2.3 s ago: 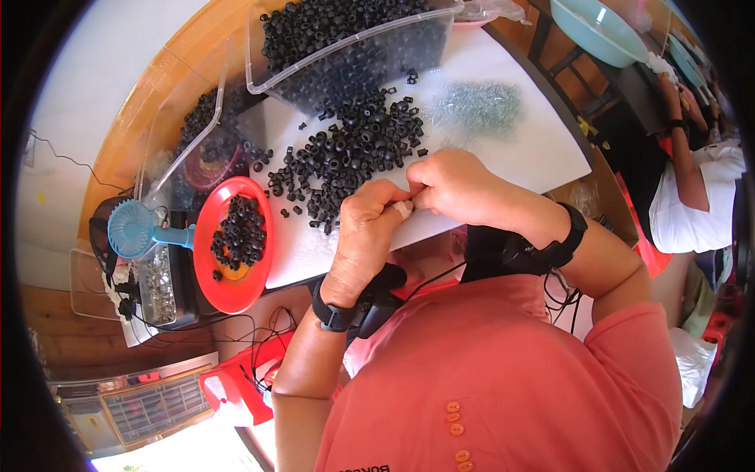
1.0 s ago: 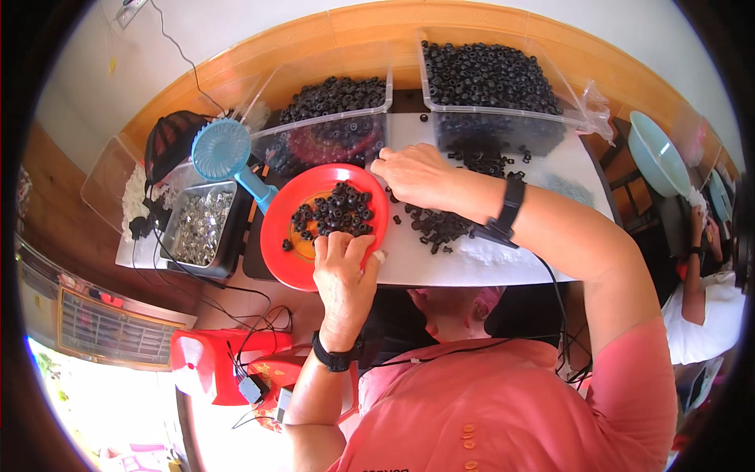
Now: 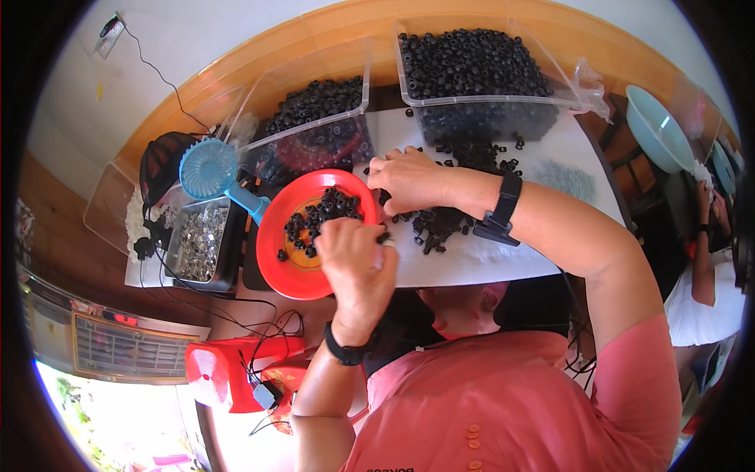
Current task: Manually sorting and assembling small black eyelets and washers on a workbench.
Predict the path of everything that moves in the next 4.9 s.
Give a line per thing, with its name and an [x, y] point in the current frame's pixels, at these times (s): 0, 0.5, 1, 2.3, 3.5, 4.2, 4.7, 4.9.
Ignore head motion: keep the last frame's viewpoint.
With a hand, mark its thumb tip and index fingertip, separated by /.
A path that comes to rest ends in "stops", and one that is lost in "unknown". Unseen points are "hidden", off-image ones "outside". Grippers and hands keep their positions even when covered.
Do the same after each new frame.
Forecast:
red plastic plate: [319, 234] [317, 231] [301, 256] [305, 258] [304, 242] [323, 231] [330, 234] [330, 234]
left hand: [381, 244]/[380, 231] [279, 283]/[247, 272] [264, 305]/[241, 292] [272, 304]/[249, 291] [263, 286]/[249, 268] [271, 276]/[247, 259] [497, 283]/[501, 276] [502, 280]/[506, 274]
right hand: [393, 205]/[380, 193] [401, 216]/[399, 203] [372, 180]/[365, 180] [370, 183]/[367, 177] [431, 226]/[425, 220] [488, 272]/[486, 256] [506, 293]/[510, 281] [511, 288]/[516, 277]

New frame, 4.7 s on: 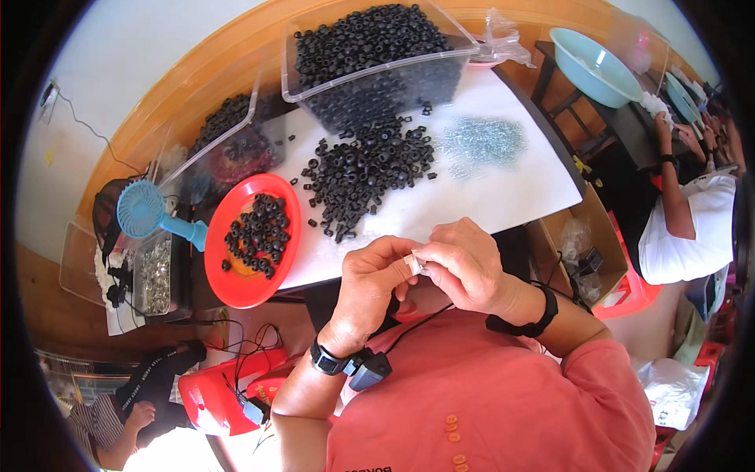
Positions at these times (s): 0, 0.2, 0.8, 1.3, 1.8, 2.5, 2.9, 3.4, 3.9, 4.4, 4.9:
left hand: [415, 256]/[421, 247] [422, 251]/[428, 244] [395, 244]/[409, 225] [408, 237]/[412, 220] [411, 228]/[413, 217] [410, 226]/[415, 214] [412, 231]/[415, 220] [410, 228]/[412, 215] [411, 229]/[412, 221] [403, 229]/[408, 213] [403, 231]/[408, 214]
right hand: [428, 264]/[420, 252] [431, 258]/[426, 247] [471, 189]/[465, 184] [456, 207]/[455, 198] [419, 220]/[418, 208] [424, 209]/[425, 205] [430, 220]/[417, 215] [427, 222]/[423, 216] [446, 170]/[445, 167] [452, 210]/[448, 204] [445, 218]/[441, 211]

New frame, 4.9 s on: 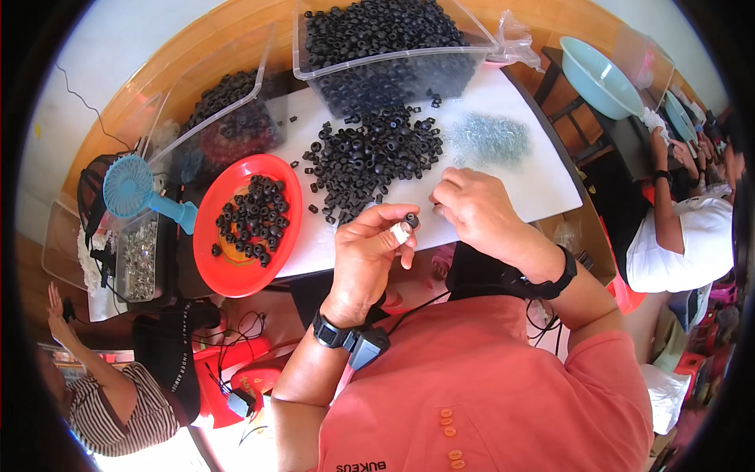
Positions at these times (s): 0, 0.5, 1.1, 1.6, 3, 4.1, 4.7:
small black eyelet: [412, 219] [416, 218] [413, 217] [414, 218] [417, 223] [422, 227] [420, 235]
left hand: [407, 225]/[413, 208] [411, 222]/[414, 209] [409, 219]/[412, 210] [411, 222]/[413, 211] [413, 223]/[413, 217] [416, 226]/[423, 228] [417, 231]/[424, 236]
right hand: [446, 214]/[443, 207] [423, 207]/[424, 201] [420, 210]/[422, 206] [423, 205]/[424, 209] [427, 232]/[430, 220] [420, 235]/[431, 223] [411, 239]/[433, 233]

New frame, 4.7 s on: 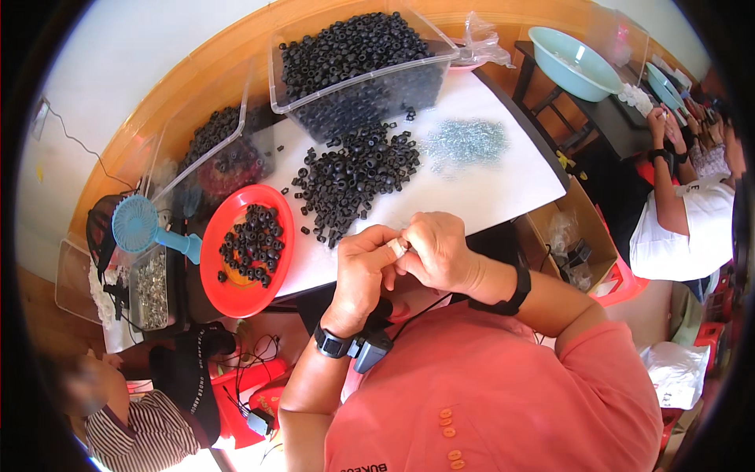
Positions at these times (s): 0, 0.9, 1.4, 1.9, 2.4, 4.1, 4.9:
left hand: [402, 240]/[410, 244] [271, 233]/[262, 217] [380, 198]/[363, 155] [386, 226]/[395, 195] [394, 217]/[398, 198] [413, 227]/[416, 220] [410, 234]/[420, 220]
right hand: [398, 248]/[416, 240] [462, 184]/[461, 177] [473, 188]/[469, 178] [460, 191]/[455, 182] [460, 180]/[455, 173] outside/[283, 464] [487, 176]/[488, 175]

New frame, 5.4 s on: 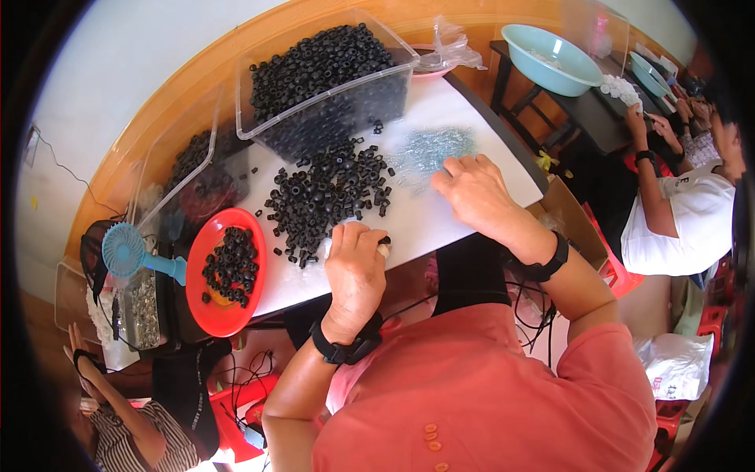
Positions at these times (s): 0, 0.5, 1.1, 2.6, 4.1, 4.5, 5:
small black eyelet: [385, 240] [373, 239] [369, 239] [352, 246] [363, 243] [362, 247] [369, 249]
left hand: [374, 251]/[383, 232] [366, 249]/[371, 234] [369, 249]/[365, 235] [348, 251]/[351, 238] [357, 248]/[361, 236] [364, 249]/[366, 239] [368, 251]/[370, 244]
right hand: [449, 191]/[447, 185] [452, 194]/[448, 189] [433, 214]/[421, 211] [404, 221]/[394, 218] [367, 231]/[369, 226] [364, 241]/[366, 238] [386, 248]/[377, 242]

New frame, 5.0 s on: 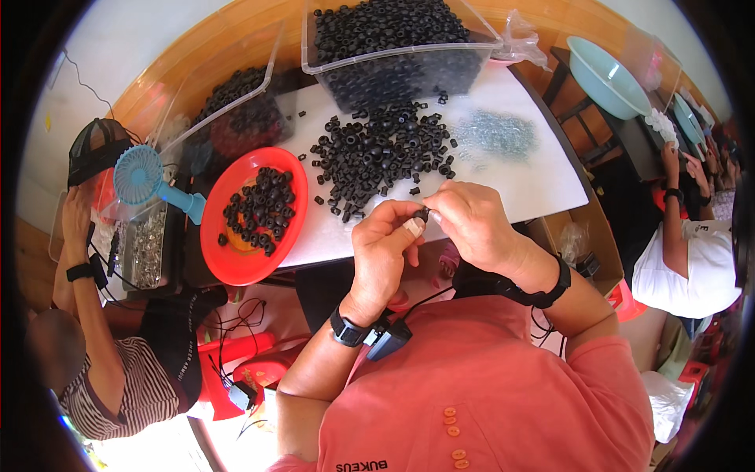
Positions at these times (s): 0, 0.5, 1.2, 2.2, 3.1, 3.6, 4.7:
small black eyelet: [421, 215] [424, 217] [420, 217] [429, 235] hidden hidden hidden
small black eyelet: hidden hidden hidden hidden hidden [434, 181] [438, 219]
left hand: [418, 217]/[420, 210] [424, 222]/[424, 213] [416, 219]/[416, 211] [424, 235]/[432, 235] [298, 212]/[291, 188] [428, 200]/[432, 174] [430, 232]/[432, 215]
right hand: [440, 216]/[435, 208] [436, 218]/[438, 211] [430, 220]/[436, 214] [425, 240]/[443, 228] [452, 174]/[452, 170] [433, 190]/[442, 180] [449, 222]/[454, 219]

